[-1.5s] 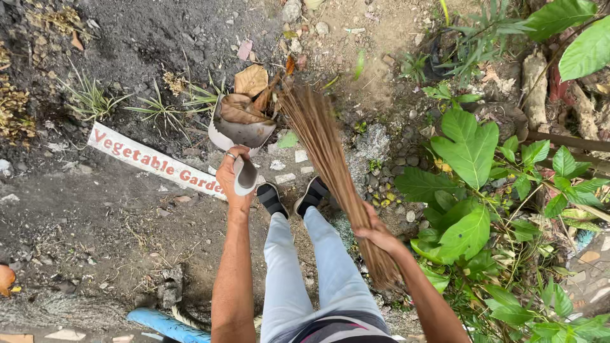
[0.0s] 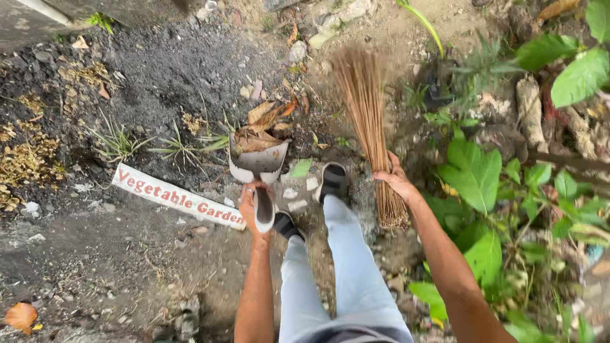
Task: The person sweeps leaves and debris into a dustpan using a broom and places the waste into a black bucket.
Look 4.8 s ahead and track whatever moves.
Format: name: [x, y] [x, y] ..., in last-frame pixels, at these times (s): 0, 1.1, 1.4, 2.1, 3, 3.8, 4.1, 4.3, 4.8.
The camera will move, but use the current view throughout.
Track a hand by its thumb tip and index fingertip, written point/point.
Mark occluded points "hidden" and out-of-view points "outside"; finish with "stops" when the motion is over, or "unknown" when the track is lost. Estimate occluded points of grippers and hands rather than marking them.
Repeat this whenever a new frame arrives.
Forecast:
brown stick broom: [373, 138] [348, 94] [310, 84] [272, 106] [316, 126] [325, 177] [319, 222] [326, 237] [305, 218]
grey long-handled dustpan: [258, 171] [250, 147] [249, 144] [238, 164] [248, 191] [251, 202] [246, 216] [246, 217] [249, 208]
pile of dry brown leaves: [262, 129] [262, 129] [262, 129] [262, 129] [262, 129] [265, 147] [257, 162] [257, 157] [253, 150]
small pale yellow leaf: hidden [193, 33] [193, 33] [193, 33] [193, 33] [257, 134] [233, 202] hidden hidden
left hand: [267, 194]/[264, 190] [264, 175]/[259, 173] [262, 175]/[257, 173] [263, 189]/[257, 188] [278, 213]/[273, 208] [289, 232]/[283, 225] [273, 241]/[268, 234] [270, 236]/[266, 232] [277, 227]/[273, 224]
right hand: [369, 183]/[381, 151] [392, 131]/[371, 90] [329, 119]/[325, 96] [330, 128]/[299, 106] [357, 170]/[341, 126] [339, 217]/[348, 187] [351, 279]/[350, 235] [351, 294]/[353, 250] [321, 267]/[327, 234]

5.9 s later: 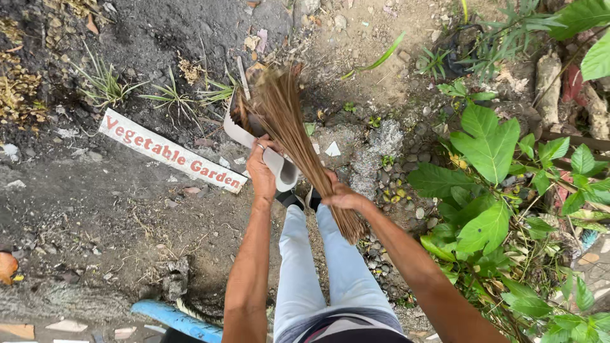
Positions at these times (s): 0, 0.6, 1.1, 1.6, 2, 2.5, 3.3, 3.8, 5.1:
brown stick broom: [307, 157] [317, 168] [304, 163] [314, 163] [308, 97] [333, 149] [327, 137] [314, 136] [285, 168]
grey long-handled dustpan: [253, 138] [232, 147] [219, 149] [220, 151] [221, 150] [217, 156] [244, 160] [249, 158] [207, 150]
pile of dry brown leaves: [250, 107] [239, 117] [223, 123] [229, 122] [230, 125] [228, 126] [244, 124] [245, 126] [213, 125]
left hand: [276, 153]/[278, 152] [243, 164]/[239, 161] [230, 156]/[225, 154] [230, 163]/[226, 160] [232, 163]/[228, 160] [232, 174]/[221, 168] [250, 181]/[243, 184] [268, 170]/[259, 171] [213, 182]/[207, 181]
right hand: [325, 206]/[324, 172] [347, 230]/[352, 189] [343, 212]/[335, 174] [349, 211]/[342, 171] [331, 145]/[332, 106] [368, 206]/[357, 161] [354, 192]/[356, 149] [349, 173]/[335, 139] [300, 218]/[307, 183]

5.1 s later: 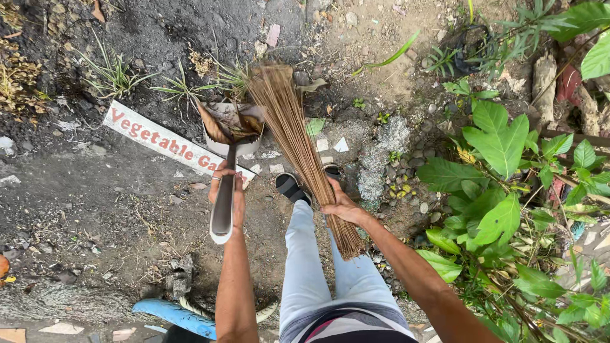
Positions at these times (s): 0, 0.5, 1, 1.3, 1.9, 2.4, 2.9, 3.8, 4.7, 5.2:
brown stick broom: [307, 162] [292, 156] [310, 152] [284, 171] [284, 161] [298, 150] [295, 145] [267, 185] [268, 263] outside
grey long-handled dustpan: [234, 143] [230, 148] [228, 146] [220, 151] [208, 148] [196, 154] [192, 156] [183, 180] [180, 318] outside
pile of dry brown leaves: [232, 119] [219, 122] [215, 106] [201, 94] [201, 102] [204, 103] [189, 112] [177, 164] [159, 319] outside
small pale yellow leaf: [313, 85] [313, 85] [313, 85] [313, 85] [313, 85] [237, 90] [179, 94] hidden hidden hidden
left hand: [239, 176]/[234, 174] [234, 177]/[229, 175] [231, 170]/[226, 166] [226, 172]/[220, 169] [213, 180]/[207, 177] [194, 181]/[188, 178] [191, 175]/[186, 172] [193, 197]/[186, 197] outside outside
right hand: [323, 211]/[327, 177] [327, 222]/[325, 179] [325, 187]/[330, 167] [334, 233]/[327, 196] [332, 219]/[324, 180] [319, 192]/[324, 161] [314, 183]/[318, 151] [308, 221]/[293, 185] [345, 283]/[307, 253] [306, 329]/[257, 333]

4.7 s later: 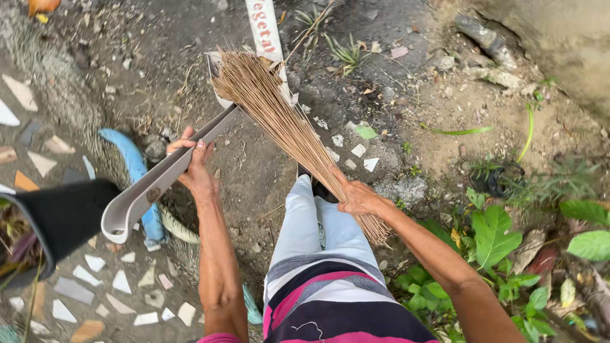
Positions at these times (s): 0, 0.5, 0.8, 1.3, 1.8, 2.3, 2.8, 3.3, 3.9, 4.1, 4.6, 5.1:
brown stick broom: [303, 146] [201, 182] [122, 225] [29, 265] [28, 225] [18, 209] [21, 204] outside [25, 213] [17, 214] [6, 197] [21, 222]
grey long-handled dustpan: [229, 107] [93, 218] outside outside outside outside outside outside outside outside outside outside
pile of dry brown leaves: [229, 84] [111, 165] [91, 187] [62, 218] [37, 246] [8, 233] [11, 226] outside outside stops
left hand: [202, 143]/[190, 144] [79, 276]/[73, 286] outside outside [48, 252]/[50, 244] outside [27, 251]/[8, 239] [20, 256]/[3, 256] outside outside [1, 275]/outside outside
right hand: [342, 208]/[333, 165] [287, 213]/[251, 181] [219, 232]/[172, 210] [129, 250]/[78, 241] [101, 200]/[64, 208] [69, 196]/[33, 201] [73, 181]/[36, 193] [32, 163]/outside [74, 184]/[42, 197] [60, 182]/[36, 199] [62, 170]/[11, 175] [87, 215]/[52, 195]

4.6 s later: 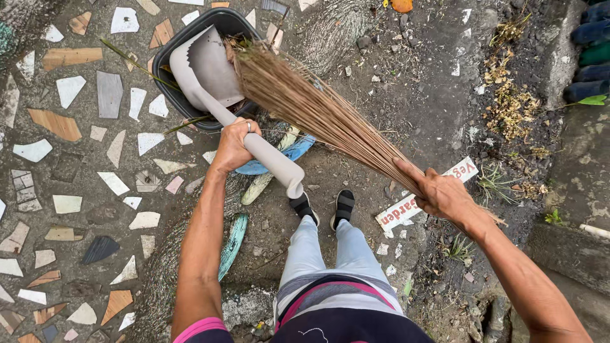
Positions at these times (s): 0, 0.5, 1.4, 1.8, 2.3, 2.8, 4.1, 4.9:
brown stick broom: [351, 135] [310, 134] [324, 134] [397, 128] [463, 105] outside [479, 6] [431, 93]
grey long-handled dustpan: [202, 88] [202, 83] [219, 61] [334, 27] [434, 35] [432, 20] [393, 60] [388, 67]
orange leaf: [402, 5] [402, 5] [402, 5] [402, 5] [402, 5] [402, 5] [402, 5] [366, 71]
left hand: [261, 146]/[258, 139] [225, 109]/[217, 98] [201, 22]/outside outside [423, 26]/[418, 14] [424, 57]/[422, 47] [403, 100]/[400, 94] [407, 102]/[394, 93]
right hand: [420, 197]/[401, 160] [357, 199]/[353, 158] [370, 210]/[373, 179] [412, 213]/[418, 188] [465, 143]/[469, 131] [485, 24]/outside [502, 39]/[500, 9] [464, 118]/[451, 95]

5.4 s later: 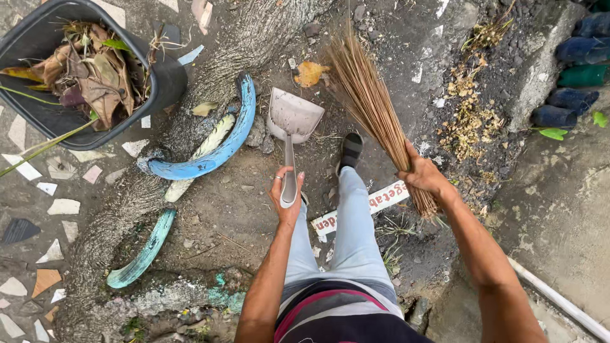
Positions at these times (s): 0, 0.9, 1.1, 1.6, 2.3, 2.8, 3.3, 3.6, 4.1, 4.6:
brown stick broom: [386, 129] [376, 110] [327, 107] [349, 148] [329, 189] [296, 216] [292, 248] [222, 269] [272, 267] [289, 284]
grey long-handled dustpan: [291, 129] [301, 155] [302, 169] [293, 195] [250, 237] [255, 260] [258, 302] [265, 325] [272, 327] [285, 338]
orange leaf: [310, 73] [303, 135] [302, 152] [299, 183] [259, 224] [258, 246] [255, 290] [261, 313] [270, 308] [283, 316]
left hand: [302, 177]/[292, 171] [325, 213]/[317, 211] [329, 230]/[320, 228] [316, 252]/[308, 252] [275, 278]/[262, 276] [290, 322]/[281, 330] outside outside outside outside
right hand: [400, 175]/[410, 140] [432, 132]/[397, 111] [365, 138]/[352, 105] [397, 172]/[375, 145] [350, 220]/[339, 194] [340, 228]/[317, 205] [331, 249]/[302, 235] [256, 258]/[226, 256] [295, 252]/[273, 255] [313, 269]/[287, 271]

